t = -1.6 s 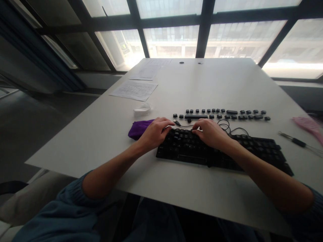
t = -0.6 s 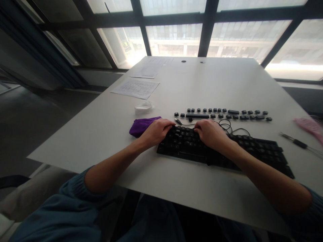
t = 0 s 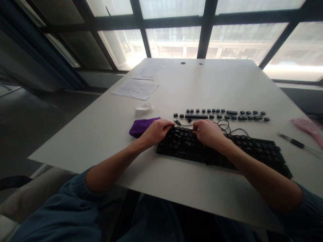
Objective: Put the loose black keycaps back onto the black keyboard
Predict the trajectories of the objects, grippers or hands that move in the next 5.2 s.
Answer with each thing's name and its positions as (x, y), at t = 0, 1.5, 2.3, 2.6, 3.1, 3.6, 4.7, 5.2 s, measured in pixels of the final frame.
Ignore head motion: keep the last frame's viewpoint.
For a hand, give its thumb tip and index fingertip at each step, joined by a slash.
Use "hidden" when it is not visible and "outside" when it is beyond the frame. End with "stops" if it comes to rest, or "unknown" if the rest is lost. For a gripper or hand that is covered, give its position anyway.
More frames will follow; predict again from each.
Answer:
left hand: (172, 127)/(176, 127) (173, 127)/(177, 128) (173, 128)/(176, 134) (173, 129)/(177, 129) (175, 133)/(178, 132) (182, 141)/(187, 139) (180, 141)/(182, 139) (178, 141)/(186, 136)
right hand: (195, 132)/(195, 132) (185, 130)/(176, 129) (185, 132)/(174, 130) (185, 131)/(176, 131) (187, 128)/(182, 131) (192, 143)/(190, 141) (184, 138)/(184, 140) (187, 138)/(189, 140)

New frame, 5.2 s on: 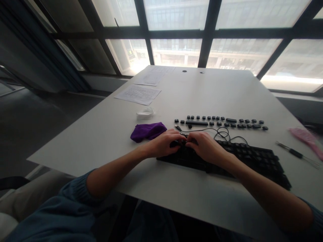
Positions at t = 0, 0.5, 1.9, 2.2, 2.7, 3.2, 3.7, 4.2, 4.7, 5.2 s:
left hand: (179, 146)/(187, 142) (181, 145)/(183, 142) (180, 145)/(182, 144) (179, 144)/(181, 143) (180, 144)/(181, 144) (179, 144)/(181, 144) (179, 144)/(181, 145) (180, 144)/(179, 147) (179, 144)/(178, 148) (183, 152)/(183, 149)
right hand: (188, 144)/(189, 146) (189, 140)/(189, 144) (186, 145)/(183, 146) (185, 144)/(184, 145) (185, 145)/(183, 145) (186, 144)/(185, 147) stops

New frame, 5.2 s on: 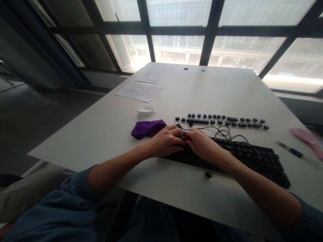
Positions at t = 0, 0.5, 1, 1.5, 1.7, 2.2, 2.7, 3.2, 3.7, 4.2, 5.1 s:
left hand: (184, 150)/(184, 147) (182, 137)/(178, 140) (176, 125)/(174, 131) (176, 125)/(173, 132) (176, 126)/(173, 132) (177, 126)/(173, 132) (177, 127)/(173, 133) (177, 128)/(174, 133) (175, 134)/(177, 134) (173, 135)/(176, 134) (179, 132)/(182, 127)
right hand: (188, 142)/(187, 144) (186, 143)/(186, 144) (186, 143)/(186, 145) (189, 139)/(187, 141) (187, 143)/(184, 145) (186, 144)/(184, 146) (186, 144)/(186, 151) (188, 145)/(187, 151) (188, 135)/(184, 137) (181, 133)/(179, 133) (185, 130)/(182, 126)

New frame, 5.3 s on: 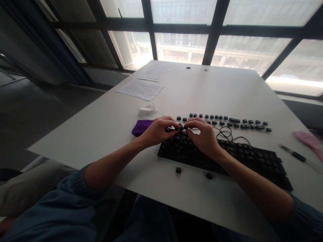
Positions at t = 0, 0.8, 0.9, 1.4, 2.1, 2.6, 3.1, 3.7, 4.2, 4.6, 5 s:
small black keycap: (183, 129) (176, 133) (176, 134) (183, 131) (181, 132) (181, 132) (181, 131) (182, 125) (181, 130) (181, 133) (179, 135)
left hand: (178, 132)/(181, 129) (173, 131)/(176, 129) (174, 132)/(176, 130) (175, 137)/(178, 135) (176, 136)/(178, 137) (175, 135)/(176, 138) (175, 132)/(178, 137) (178, 127)/(179, 124) (174, 128)/(175, 127) stops
right hand: (188, 130)/(184, 128) (180, 138)/(177, 140) (177, 140)/(177, 141) (184, 130)/(183, 129) (184, 130)/(183, 129) (183, 131)/(183, 130) (184, 130)/(183, 129) (185, 126)/(182, 125) (185, 132)/(180, 129) (183, 135)/(178, 133) (182, 138)/(178, 139)

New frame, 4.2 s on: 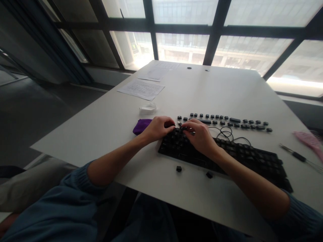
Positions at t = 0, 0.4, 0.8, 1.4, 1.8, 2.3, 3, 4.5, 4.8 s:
small black keycap: (182, 129) (182, 132) (180, 135) (180, 136) (180, 136) (180, 136) hidden hidden hidden
right hand: (185, 131)/(180, 128) (183, 134)/(179, 132) (183, 137)/(179, 139) (183, 136)/(179, 137) (182, 136)/(179, 140) (185, 137)/(179, 142) (188, 137)/(180, 143) (178, 139)/(175, 142) (179, 140)/(176, 144)

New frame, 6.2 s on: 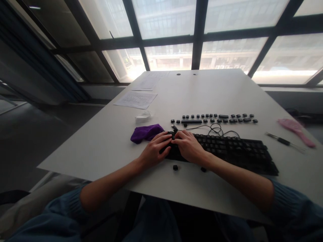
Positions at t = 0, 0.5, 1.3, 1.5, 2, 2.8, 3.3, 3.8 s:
small black keycap: (185, 125) (185, 125) (185, 125) (185, 125) (180, 118) (176, 123) (175, 131) (175, 132)
left hand: (170, 147)/(175, 140) (166, 143)/(173, 137) (179, 130)/(175, 129) (177, 129)/(174, 128) (179, 116)/(181, 115) (180, 125)/(175, 123) (169, 124)/(174, 124) (168, 124)/(173, 125)
right hand: (177, 142)/(171, 144) (178, 141)/(171, 144) (188, 123)/(187, 127) (189, 121)/(188, 125) (180, 120)/(178, 118) (176, 124)/(176, 124) (177, 131)/(174, 131) (177, 132)/(174, 133)

